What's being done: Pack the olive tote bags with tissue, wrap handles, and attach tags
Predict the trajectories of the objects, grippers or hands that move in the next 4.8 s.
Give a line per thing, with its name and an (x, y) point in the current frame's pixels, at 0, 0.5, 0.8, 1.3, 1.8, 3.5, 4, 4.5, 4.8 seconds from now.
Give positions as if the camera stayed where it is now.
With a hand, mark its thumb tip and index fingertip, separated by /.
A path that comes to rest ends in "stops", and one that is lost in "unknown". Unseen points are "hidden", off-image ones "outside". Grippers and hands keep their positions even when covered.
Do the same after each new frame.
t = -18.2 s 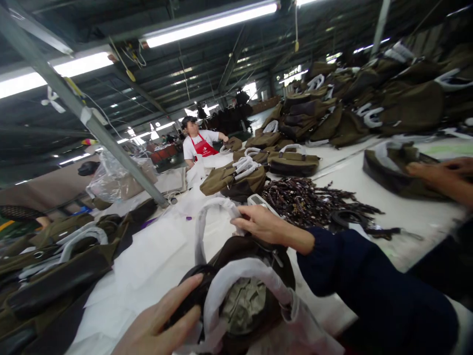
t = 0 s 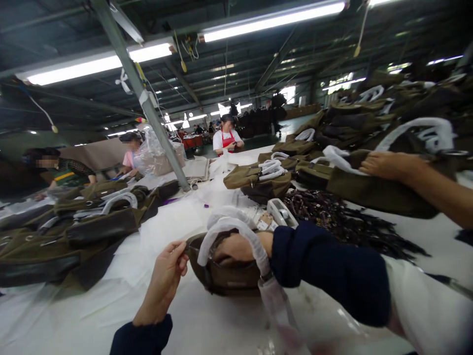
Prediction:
olive tote bag with white-wrapped handles: (231, 264) (234, 262) (240, 265) (245, 270) (249, 263) (243, 275) (245, 280) (239, 275) (241, 280)
left hand: (190, 243)/(187, 244) (190, 242)/(186, 240) (216, 241)/(216, 240) (245, 246)/(247, 245) (268, 265)/(275, 267) (229, 259)/(216, 262) (220, 255)/(215, 263) unknown

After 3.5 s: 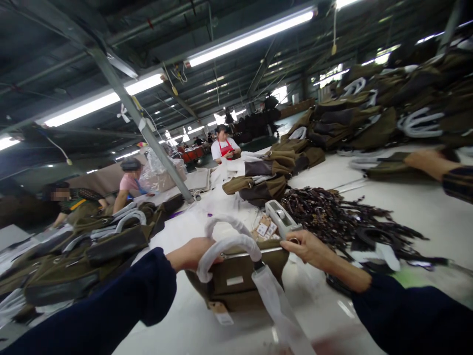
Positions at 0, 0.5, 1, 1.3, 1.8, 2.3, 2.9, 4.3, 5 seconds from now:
olive tote bag with white-wrapped handles: (238, 274) (242, 279) (237, 276) (237, 279) (239, 277) (238, 275) (229, 274) (246, 293) (244, 291)
right hand: (281, 241)/(295, 249) (278, 249)/(287, 256) (279, 248)/(293, 254) (282, 243)/(296, 251) (281, 239)/(292, 249) (270, 244)/(281, 254) (275, 234)/(283, 244) (247, 258)/(244, 241) (216, 236)/(215, 225)

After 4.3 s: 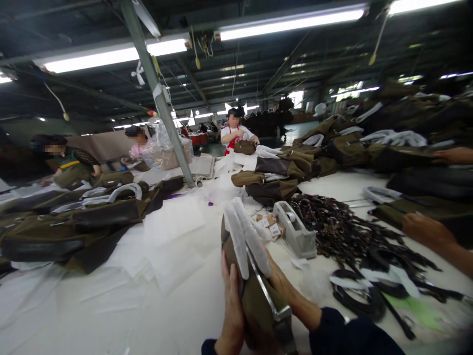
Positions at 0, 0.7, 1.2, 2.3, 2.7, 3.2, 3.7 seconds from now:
olive tote bag with white-wrapped handles: (253, 291) (270, 295) (266, 299) (257, 295) (254, 292) (258, 287) (270, 279)
left hand: (231, 266)/(224, 253) (238, 200)/(242, 200) (226, 237)/(228, 234) (224, 244)/(224, 229) (228, 239)/(224, 242) (233, 225)/(230, 230) (242, 224)/(240, 213)
right hand: (261, 256)/(254, 236) (249, 227)/(243, 213) (259, 223)/(265, 220) (275, 233)/(263, 219) (271, 221)/(273, 222) (267, 206)/(261, 203) (270, 216)/(273, 221)

